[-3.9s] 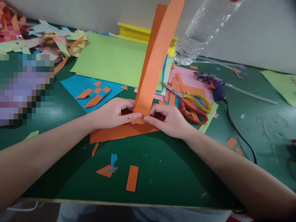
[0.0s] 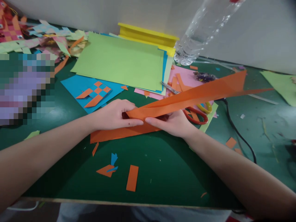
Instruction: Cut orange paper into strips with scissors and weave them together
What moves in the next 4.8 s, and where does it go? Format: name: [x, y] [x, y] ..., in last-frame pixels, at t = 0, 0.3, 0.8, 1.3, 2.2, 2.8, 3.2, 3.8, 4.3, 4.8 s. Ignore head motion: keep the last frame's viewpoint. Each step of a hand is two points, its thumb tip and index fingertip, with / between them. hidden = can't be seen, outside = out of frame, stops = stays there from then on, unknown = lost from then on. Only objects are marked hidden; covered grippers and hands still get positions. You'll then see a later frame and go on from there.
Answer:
folded orange paper strip: [192, 99] [185, 96] [170, 86] [164, 90] [165, 90] [165, 90] [165, 90] [165, 91] [167, 96] [158, 92]
left hand: [143, 122]/[131, 122] [143, 122]/[131, 125] [144, 121]/[130, 124] [143, 122]/[132, 125] [143, 121]/[131, 126] [143, 119]/[133, 125] [143, 120]/[132, 125] [143, 119]/[133, 124] [137, 101]/[128, 112] [120, 83]/[114, 102]
right hand: [145, 120]/[143, 113] [146, 118]/[146, 109] [153, 104]/[159, 116] [166, 89]/[170, 106] [161, 93]/[167, 108] [161, 94]/[166, 108] [160, 95]/[163, 110] [159, 98]/[162, 112] [162, 99]/[165, 104] [165, 93]/[168, 101]

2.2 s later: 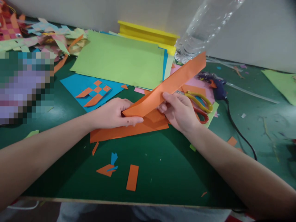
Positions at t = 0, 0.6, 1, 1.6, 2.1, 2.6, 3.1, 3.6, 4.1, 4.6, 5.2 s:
folded orange paper strip: [165, 89] [165, 89] [165, 89] [165, 90] [167, 95] [158, 91] [154, 101] [152, 108] [148, 105] [145, 103] [143, 104]
left hand: [143, 121]/[131, 125] [143, 119]/[133, 125] [143, 119]/[132, 124] [143, 119]/[133, 124] [137, 101]/[128, 111] [119, 82]/[114, 101] [111, 75]/[110, 74] [141, 114]/[150, 105] [138, 112]/[146, 103] [135, 109]/[141, 98] [133, 102]/[138, 98]
right hand: [162, 92]/[167, 107] [161, 93]/[166, 107] [161, 94]/[163, 109] [160, 97]/[162, 111] [162, 98]/[165, 103] [166, 92]/[169, 101] [156, 101]/[161, 113] [150, 112]/[149, 116] [161, 98]/[153, 99] [162, 93]/[165, 103] [159, 96]/[159, 102]

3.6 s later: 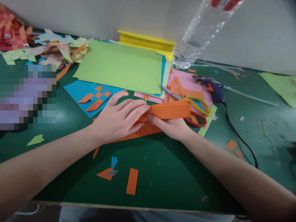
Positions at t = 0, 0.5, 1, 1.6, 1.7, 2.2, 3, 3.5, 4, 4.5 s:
folded orange paper strip: [150, 112] [146, 109] [144, 107] [142, 108] [142, 109] [142, 108] [141, 110] [141, 110] [141, 111] [141, 112]
left hand: [140, 118]/[148, 110] [137, 116]/[145, 108] [134, 113]/[140, 103] [133, 106]/[137, 103] [133, 107]/[137, 104] [133, 105]/[137, 104] [133, 106]/[137, 104] [132, 107]/[136, 105] [133, 108]/[137, 106] [133, 110]/[137, 109]
right hand: [148, 116]/[148, 120] [158, 103]/[151, 104] [159, 98]/[163, 107] [157, 101]/[158, 106] [156, 101]/[158, 106] [157, 100]/[158, 106] [155, 102]/[157, 108] [154, 103]/[156, 108] [152, 104]/[157, 111] [151, 106]/[158, 114]

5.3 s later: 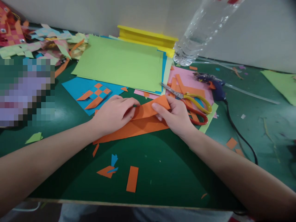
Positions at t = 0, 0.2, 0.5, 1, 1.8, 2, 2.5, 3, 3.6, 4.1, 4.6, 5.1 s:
folded orange paper strip: [142, 110] [141, 110] [141, 110] [141, 111] [142, 115] [141, 114] [143, 116] [144, 117] [144, 115] [144, 115] [142, 115] [144, 113]
left hand: [133, 107]/[137, 107] [133, 108]/[137, 107] [133, 107]/[137, 107] [133, 107]/[138, 106] [138, 109]/[137, 110] [136, 109]/[133, 111] [136, 113]/[147, 110] [142, 120]/[149, 114] [140, 118]/[149, 110] [140, 119]/[150, 107] [134, 115]/[143, 110] [128, 114]/[141, 114]
right hand: [152, 104]/[158, 111] [151, 103]/[158, 111] [151, 103]/[158, 111] [152, 103]/[158, 111] [156, 105]/[157, 100] [161, 103]/[160, 102] [184, 97]/[180, 93] [184, 104]/[188, 97] [185, 106]/[188, 100] [184, 106]/[188, 100] [189, 105]/[196, 95] [189, 106]/[196, 94]

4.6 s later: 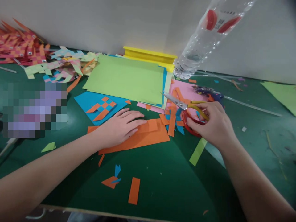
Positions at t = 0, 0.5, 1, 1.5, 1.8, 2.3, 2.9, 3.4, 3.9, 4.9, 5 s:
scissors with red and yellow handles: [191, 110] [191, 113] [193, 111] [186, 115] [185, 114] [183, 111] [182, 110] [182, 111] [185, 111] [183, 126] [183, 127]
left hand: [136, 128]/[145, 123] [131, 126]/[143, 126] [140, 141]/[152, 132] [142, 149]/[155, 132] [142, 151]/[157, 133] [142, 150]/[157, 135] [142, 151]/[156, 136] unknown
right hand: [187, 118]/[194, 110] [188, 119]/[194, 109] [191, 119]/[194, 107] [186, 123]/[185, 112] [184, 121]/[185, 110] [182, 120]/[183, 110] [181, 120]/[182, 109] [181, 119]/[182, 109] [181, 119]/[184, 108] [186, 134]/[183, 120] [186, 135]/[182, 121]

